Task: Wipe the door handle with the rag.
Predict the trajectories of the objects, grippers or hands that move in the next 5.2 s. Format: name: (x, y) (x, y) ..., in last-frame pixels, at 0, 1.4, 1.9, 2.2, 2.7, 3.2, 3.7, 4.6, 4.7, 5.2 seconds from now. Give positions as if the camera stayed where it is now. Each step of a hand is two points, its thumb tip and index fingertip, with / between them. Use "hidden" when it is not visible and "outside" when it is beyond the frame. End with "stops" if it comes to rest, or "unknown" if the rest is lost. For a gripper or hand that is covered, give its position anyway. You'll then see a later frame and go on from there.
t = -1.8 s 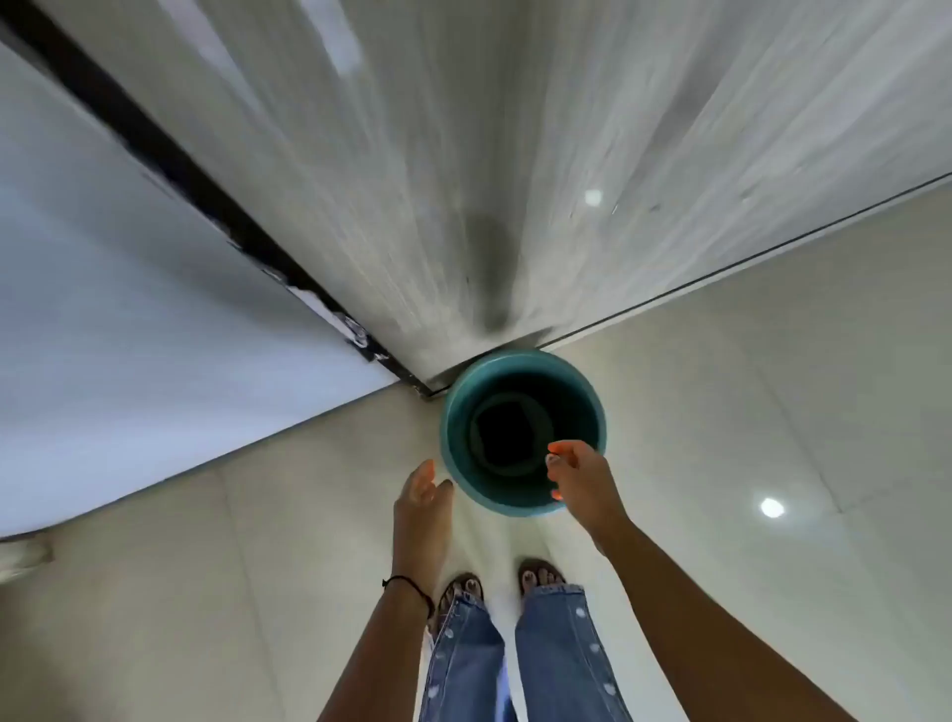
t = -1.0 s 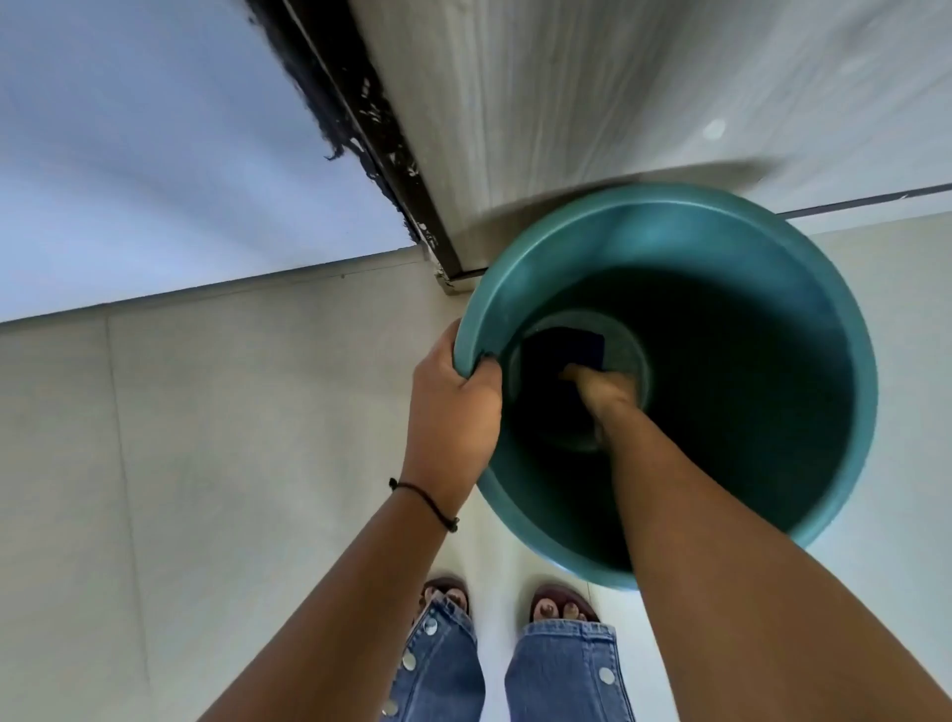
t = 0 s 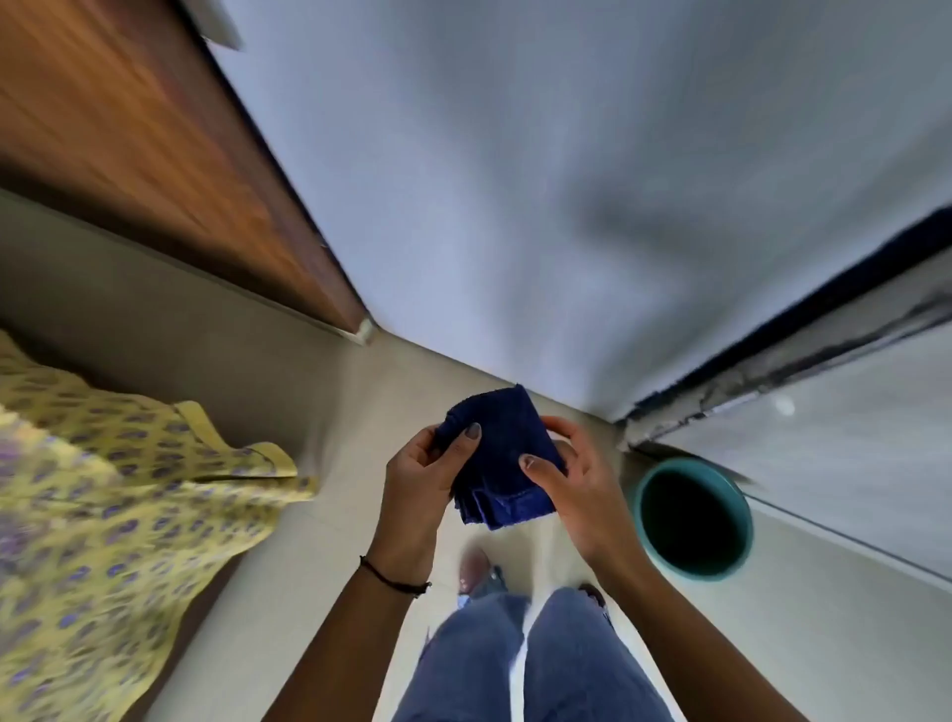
dark blue rag: (498, 456) outside outside outside outside outside outside outside outside (196, 22)
left hand: (477, 434)/(480, 430) outside outside outside outside outside outside outside outside outside
right hand: (518, 461)/(529, 423) outside outside outside outside outside outside outside outside outside

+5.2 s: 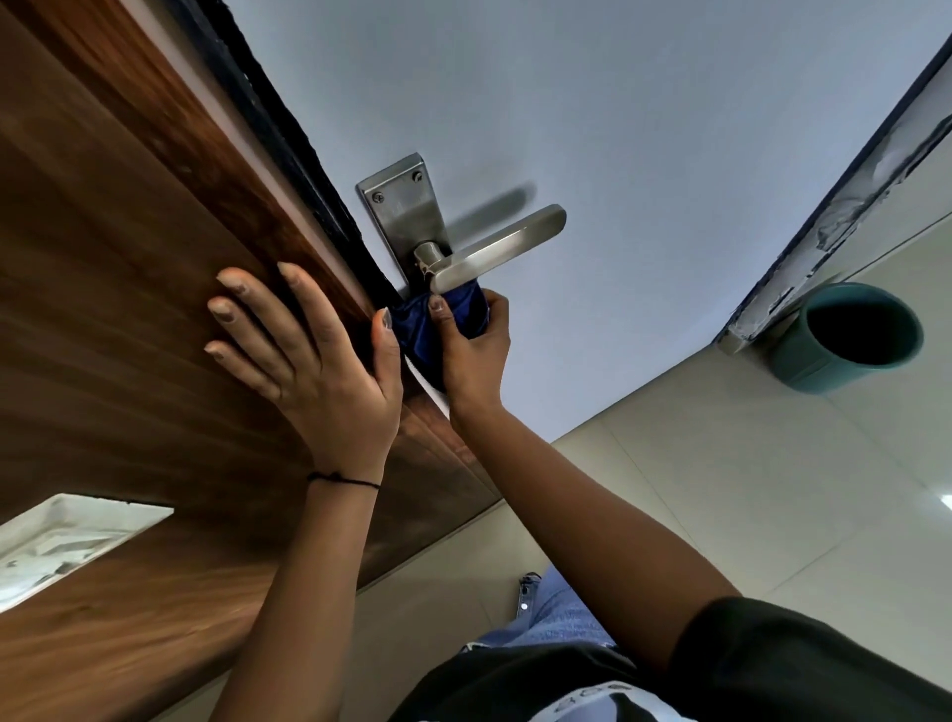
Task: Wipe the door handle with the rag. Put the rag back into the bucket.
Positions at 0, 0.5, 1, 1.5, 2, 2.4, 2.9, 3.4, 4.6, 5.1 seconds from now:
dark blue rag: (437, 327) (527, 302) (523, 283) (462, 310) (495, 293) (461, 270) (544, 263) (439, 329) outside outside
left hand: (365, 302)/(271, 270) (365, 300)/(270, 268) (364, 301)/(269, 270) (365, 304)/(267, 273) (360, 306)/(259, 283) (360, 306)/(261, 279) (363, 306)/(265, 270) (367, 305)/(268, 273) outside outside
right hand: (436, 303)/(462, 295) (531, 290)/(566, 251) (532, 275)/(538, 235) (473, 317)/(469, 275) (510, 285)/(508, 241) (470, 288)/(455, 238) (568, 247)/(549, 221) (460, 304)/(461, 270) outside outside

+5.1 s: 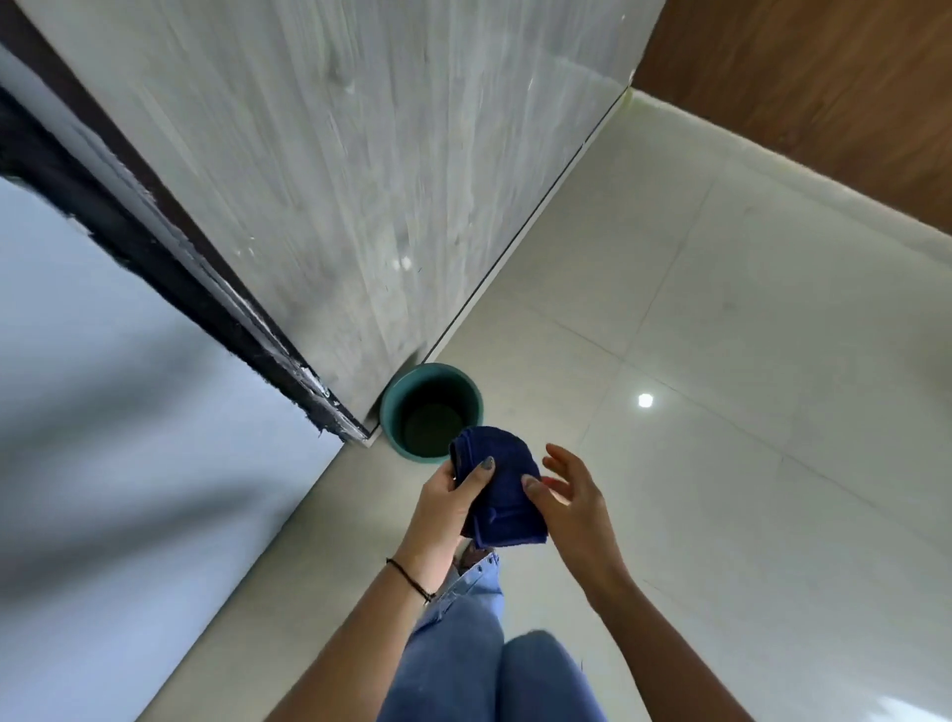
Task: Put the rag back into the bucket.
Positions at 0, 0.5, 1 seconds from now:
dark blue rag: (497, 485) (447, 412) (431, 422)
left hand: (500, 463)/(494, 456) (443, 420)/(443, 413) (426, 432)/(420, 435)
right hand: (529, 481)/(539, 448) (459, 413)/(459, 407) (443, 419)/(447, 416)

